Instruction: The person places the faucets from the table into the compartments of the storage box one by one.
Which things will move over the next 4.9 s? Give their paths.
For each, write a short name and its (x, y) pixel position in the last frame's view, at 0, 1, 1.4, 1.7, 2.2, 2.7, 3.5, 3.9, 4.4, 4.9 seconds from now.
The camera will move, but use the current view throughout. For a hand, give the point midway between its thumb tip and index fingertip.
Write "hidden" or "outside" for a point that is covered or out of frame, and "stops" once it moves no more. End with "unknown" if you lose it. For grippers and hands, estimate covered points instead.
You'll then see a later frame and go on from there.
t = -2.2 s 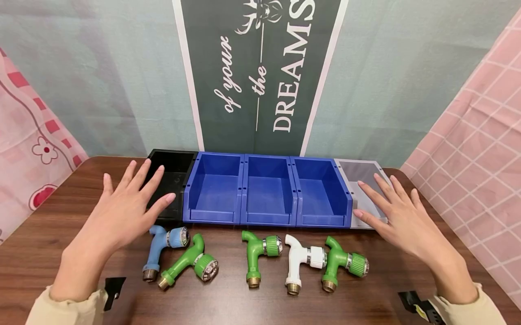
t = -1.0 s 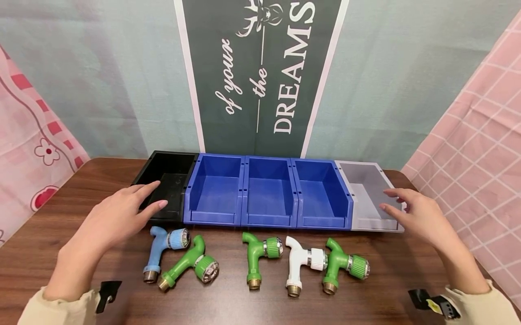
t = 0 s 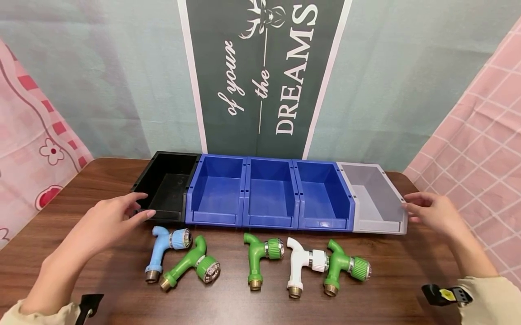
left hand: (152, 205) (158, 250) (159, 257) (160, 256) (160, 256) (159, 255) (154, 258) (152, 260) (150, 263) (146, 263)

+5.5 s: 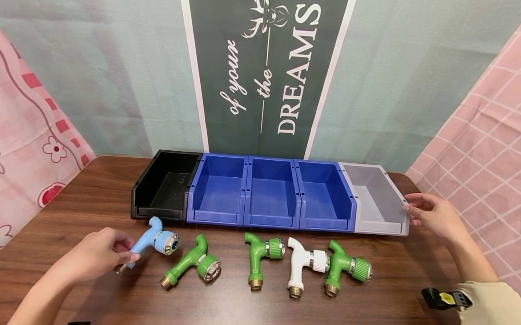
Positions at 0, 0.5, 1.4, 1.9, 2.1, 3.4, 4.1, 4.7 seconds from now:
blue faucet: (150, 237) (152, 218) (155, 194) (161, 185) (163, 183) (171, 180) (173, 190) (172, 190)
left hand: (137, 257) (141, 239) (149, 213) (158, 203) (160, 201) (166, 192) stops

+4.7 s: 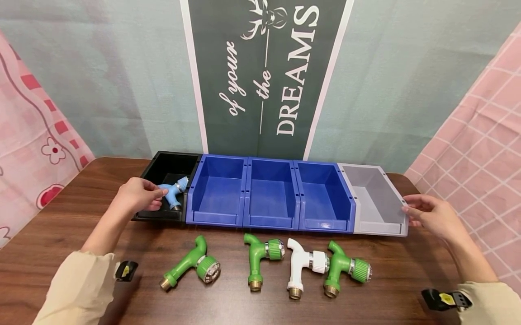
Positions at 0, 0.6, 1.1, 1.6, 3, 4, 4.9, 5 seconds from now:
left hand: (166, 194) (168, 198) (167, 207) (170, 222) (179, 259) (177, 278) stops

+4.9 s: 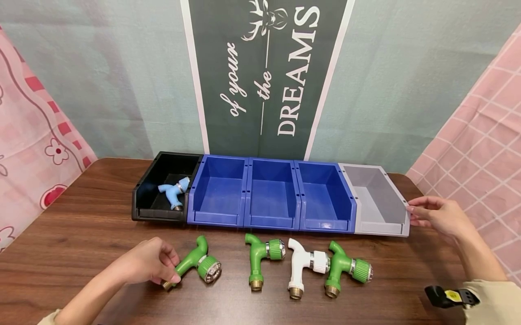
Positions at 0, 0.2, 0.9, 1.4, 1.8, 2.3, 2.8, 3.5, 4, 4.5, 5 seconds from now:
green faucet: (195, 257) (195, 258) (194, 253) (193, 245) (194, 235) (197, 223) (200, 215) (205, 203) (211, 193) (214, 186) (217, 182)
left hand: (179, 279) (179, 279) (177, 275) (177, 266) (181, 258) (187, 245) (192, 237) (201, 223) (208, 212) (213, 204) (218, 199)

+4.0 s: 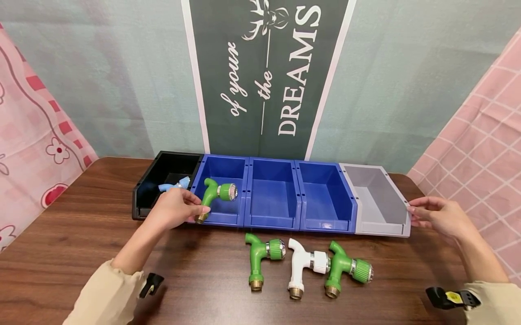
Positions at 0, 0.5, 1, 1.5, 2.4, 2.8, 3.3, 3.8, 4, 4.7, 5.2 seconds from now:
green faucet: (211, 192) (214, 186) (217, 182) (218, 182) (220, 185) (221, 194) stops
left hand: (208, 211) (213, 204) (218, 199) (219, 197) (223, 197) (223, 196) (223, 197) (224, 198) (224, 200) (219, 204) (224, 211)

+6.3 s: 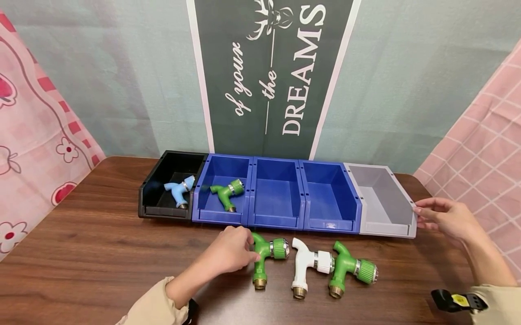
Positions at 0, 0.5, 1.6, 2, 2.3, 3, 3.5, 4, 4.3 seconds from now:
green faucet: (262, 250) (263, 250) (265, 248) (265, 247) (265, 248) (266, 248) (266, 249) (268, 245) (269, 234)
left hand: (260, 258) (263, 259) (262, 274) (262, 273) (261, 272) (260, 270) (261, 271) (263, 265) (263, 253)

